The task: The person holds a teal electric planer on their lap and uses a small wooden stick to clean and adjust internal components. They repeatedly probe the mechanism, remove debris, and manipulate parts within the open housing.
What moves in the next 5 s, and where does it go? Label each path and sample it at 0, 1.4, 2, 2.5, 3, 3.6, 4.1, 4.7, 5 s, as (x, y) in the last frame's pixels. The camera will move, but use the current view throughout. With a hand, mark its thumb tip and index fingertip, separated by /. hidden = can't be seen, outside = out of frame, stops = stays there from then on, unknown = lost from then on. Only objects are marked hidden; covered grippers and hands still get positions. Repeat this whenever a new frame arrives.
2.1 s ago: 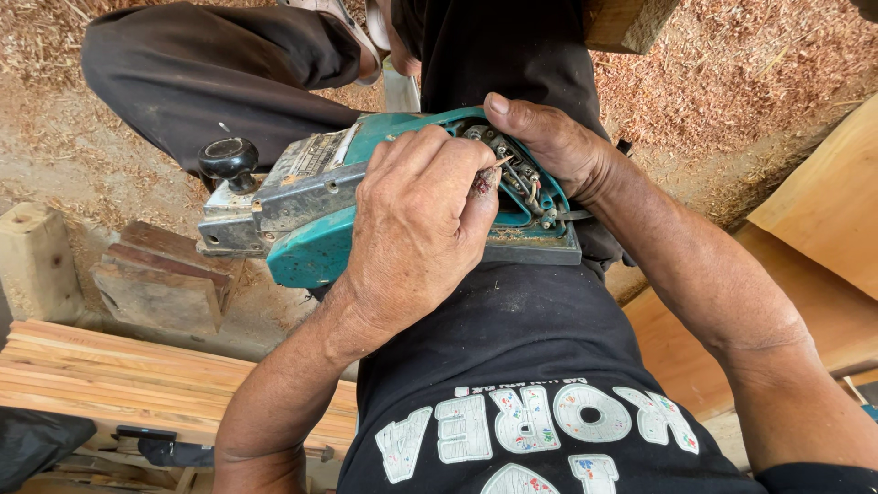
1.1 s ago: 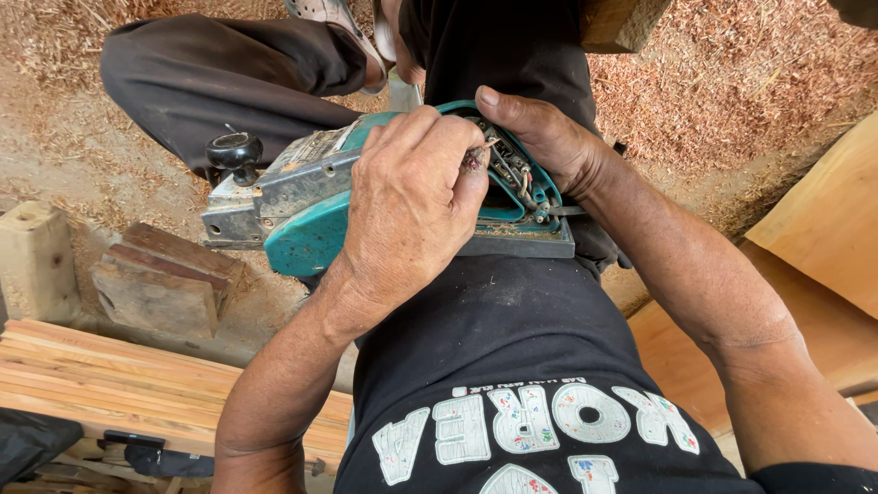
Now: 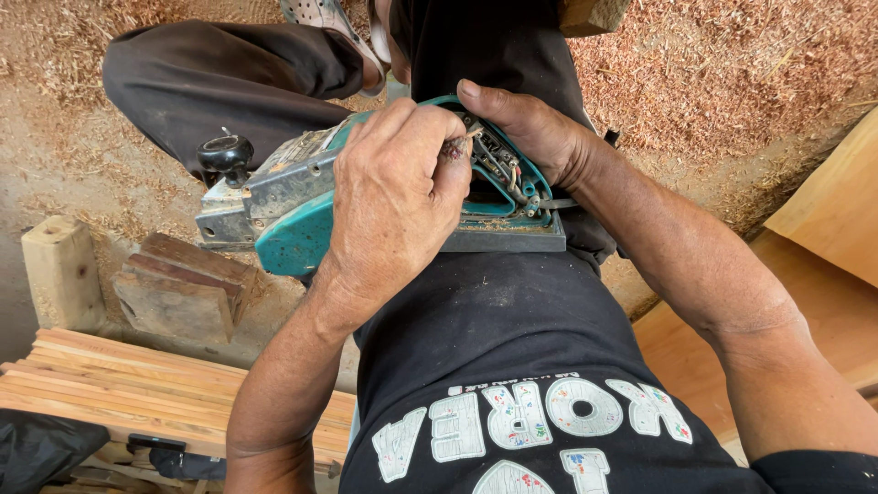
teal electric planer: (338, 189) (398, 232) (421, 256) (435, 247) (442, 248) (449, 247) (454, 240) (448, 244) (443, 242)
left hand: (459, 146)/(455, 142) (184, 230)/(189, 246) (218, 351)/(226, 359) (241, 329)/(248, 331) (245, 337)/(250, 338) (248, 336)/(252, 339) (254, 343)/(255, 348) (257, 336)/(256, 334) (258, 329)/(259, 331)
right hand: (467, 81)/(441, 142) (442, 102)/(434, 172) (436, 121)/(436, 200) (455, 114)/(448, 191) (463, 110)/(452, 192) (472, 111)/(456, 188) (496, 110)/(459, 176) (532, 148)/(482, 153) (524, 159)/(481, 146)

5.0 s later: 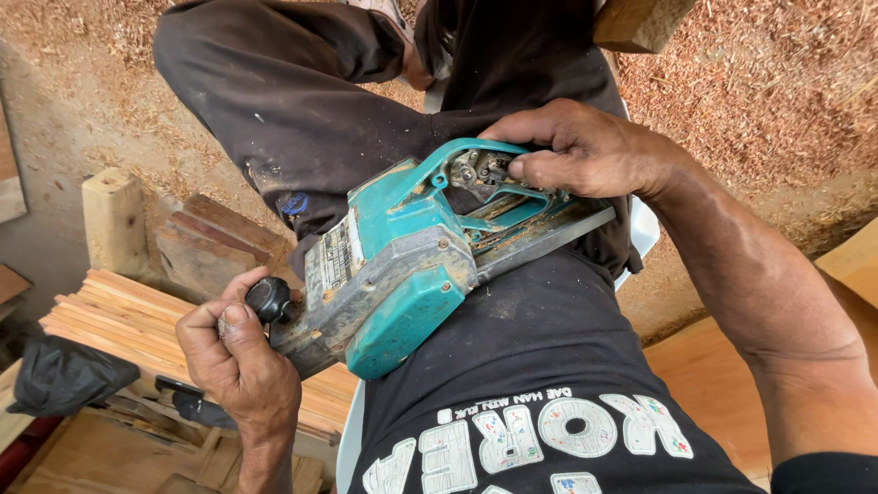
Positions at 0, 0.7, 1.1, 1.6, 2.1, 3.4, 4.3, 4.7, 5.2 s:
teal electric planer: (423, 247) (419, 246) (418, 245) (422, 258) (429, 263) (431, 258) (409, 231) (404, 234) (401, 250)
thin wooden stick: hidden hidden hidden (240, 309) (237, 330) (223, 292) hidden hidden hidden
left hand: (232, 307)/(235, 308) (240, 301)/(244, 303) (240, 294)/(242, 294) (230, 317)/(233, 317) (231, 340)/(232, 339) (211, 301)/(203, 304) (228, 252)/(236, 257) (238, 242)/(244, 242) (227, 233)/(235, 236)
right hand: (516, 173)/(477, 153) (509, 169)/(486, 151) (524, 174)/(485, 146) (525, 180)/(487, 149) (541, 187)/(500, 157) (544, 185)/(504, 157) (513, 174)/(483, 148) (508, 201)/(483, 158) (508, 226)/(495, 174)

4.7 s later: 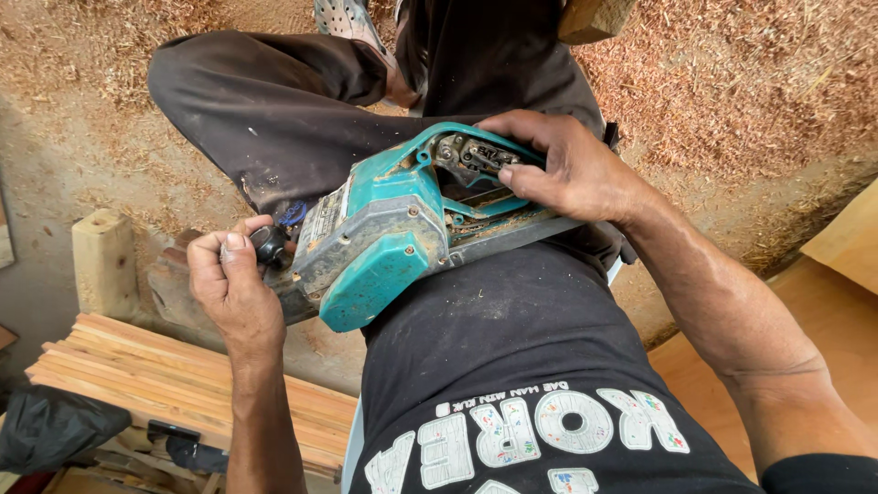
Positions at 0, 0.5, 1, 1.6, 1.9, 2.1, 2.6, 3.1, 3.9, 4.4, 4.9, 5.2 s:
teal electric planer: (403, 220) (402, 234) (393, 223) (394, 205) (436, 231) (439, 254) (336, 217) (441, 258) (432, 261) (403, 242) (402, 241) (411, 256)
thin wooden stick: hidden hidden (229, 191) (269, 160) (439, 172) (474, 172) hidden hidden hidden (469, 170) stops
left hand: (232, 238)/(238, 239) (221, 227)/(228, 230) (216, 196)/(226, 197) (253, 170)/(250, 177) (420, 184)/(416, 174) (458, 175)/(456, 161) (463, 184)/(470, 160) (468, 177)/(463, 170) (476, 172)/(479, 164) (460, 157)/(470, 161) stops
right hand: (507, 176)/(479, 137) (510, 200)/(492, 150) (495, 200)/(494, 141) (496, 189)/(491, 140) (492, 194)/(489, 138) (489, 197)/(483, 138) (480, 198)/(473, 147) (481, 205)/(473, 148) (480, 204)/(477, 164) (478, 203)/(475, 157) stops

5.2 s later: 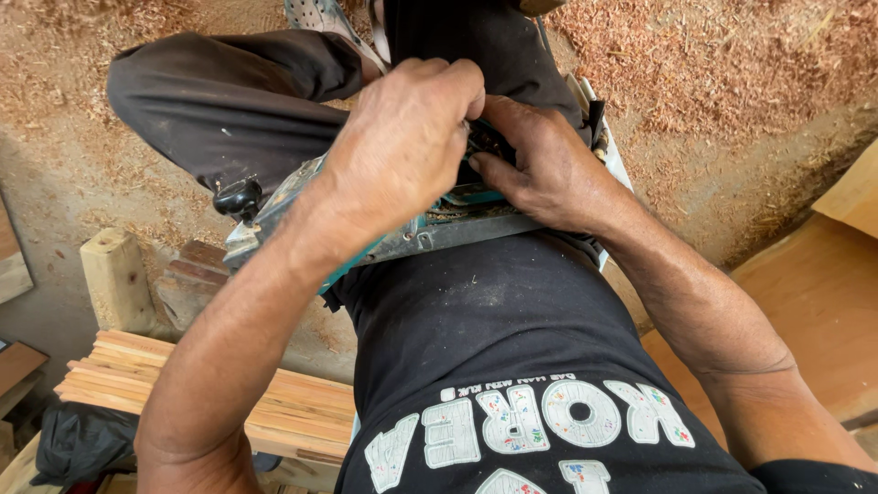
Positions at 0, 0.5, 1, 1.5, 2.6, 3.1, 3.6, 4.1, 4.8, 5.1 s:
teal electric planer: (414, 225) (404, 211) (398, 201) (385, 196) (393, 209) (393, 209) (390, 209) (312, 196) (352, 188) (341, 186)
thin wooden stick: (464, 124) (463, 122) (460, 120) (356, 105) (343, 147) (346, 149) (346, 151) (427, 129) (444, 125) (451, 124)
left hand: (454, 117)/(461, 108) (452, 112)/(457, 104) (446, 109)/(442, 97) (335, 97)/(326, 93) (323, 147)/(319, 128) (326, 147)/(320, 126) (331, 150)/(324, 128) (425, 128)/(420, 98) (487, 125)/(483, 133) (466, 121)/(468, 113)
right hand: (477, 164)/(466, 108) (479, 164)/(470, 110) (478, 165)/(464, 104) (474, 164)/(468, 102) (438, 170)/(493, 130) (441, 166)/(496, 138) (435, 171)/(491, 133) (452, 155)/(502, 122) (476, 156)/(505, 130) (464, 159)/(506, 131)

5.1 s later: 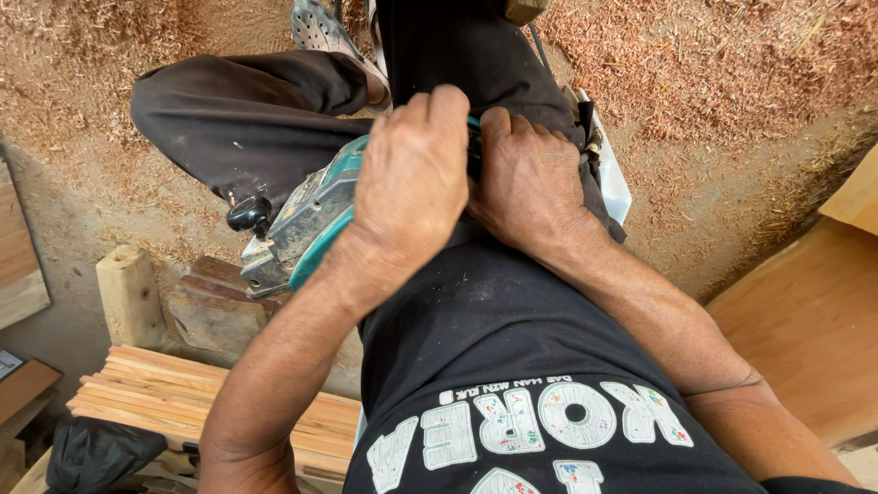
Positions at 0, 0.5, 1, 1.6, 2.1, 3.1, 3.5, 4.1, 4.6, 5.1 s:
teal electric planer: (340, 195) (396, 235) (400, 233) (386, 206) (361, 206) (356, 210) (357, 201) (358, 200) (361, 198) (366, 197)
thin wooden stick: (440, 133) (451, 130) (423, 126) (387, 121) (329, 139) (309, 141) (316, 130) (318, 129) (322, 123) (325, 126)
left hand: (455, 130)/(455, 122) (439, 111)/(437, 102) (436, 120)/(430, 101) (364, 111)/(358, 101) (304, 129)/(304, 112) (284, 134)/(284, 117) (292, 124)/(291, 106) (292, 122)/(292, 104) (295, 117)/(295, 96) (298, 118)/(301, 100)
right hand: (457, 167)/(497, 139) (441, 180)/(495, 144) (433, 170)/(490, 140) (427, 170)/(482, 137) (418, 170)/(475, 132) (411, 163)/(463, 129) (414, 170)/(465, 133) (416, 164)/(468, 126) (416, 171)/(472, 131) (424, 165)/(476, 131)

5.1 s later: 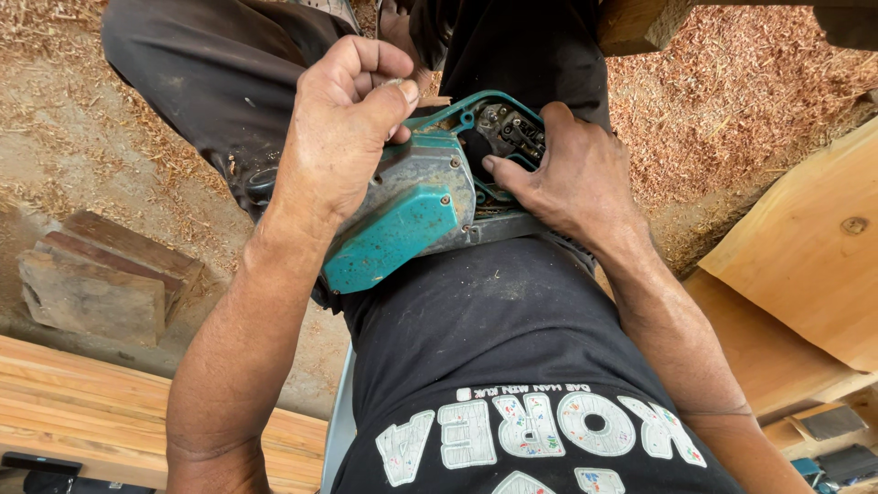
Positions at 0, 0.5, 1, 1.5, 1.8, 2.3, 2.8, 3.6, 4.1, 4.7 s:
teal electric planer: (425, 184) (445, 185) (449, 188) (457, 186) (456, 189) (460, 181) (473, 191) (470, 154) stops
thin wooden stick: (432, 102) (447, 120) (458, 107) (463, 103) (465, 104) (472, 103) (475, 93) (484, 28) (504, 1) (559, 3)
flat pale wood scrap: hidden hidden hidden hidden hidden hidden hidden hidden outside (657, 23)
left hand: (410, 85)/(411, 67) (426, 103)/(424, 84) (440, 90)/(437, 71) (446, 84)/(443, 66) (447, 84)/(444, 65) (458, 81)/(455, 64) (459, 75)/(456, 56) (468, 5)/outside outside outside
right hand: (492, 164)/(543, 144) (509, 65)/(474, 138) (511, 79)/(490, 155) (532, 61)/(494, 151) (530, 66)/(498, 155) (537, 43)/(485, 149) (592, 95)/(528, 110) unknown

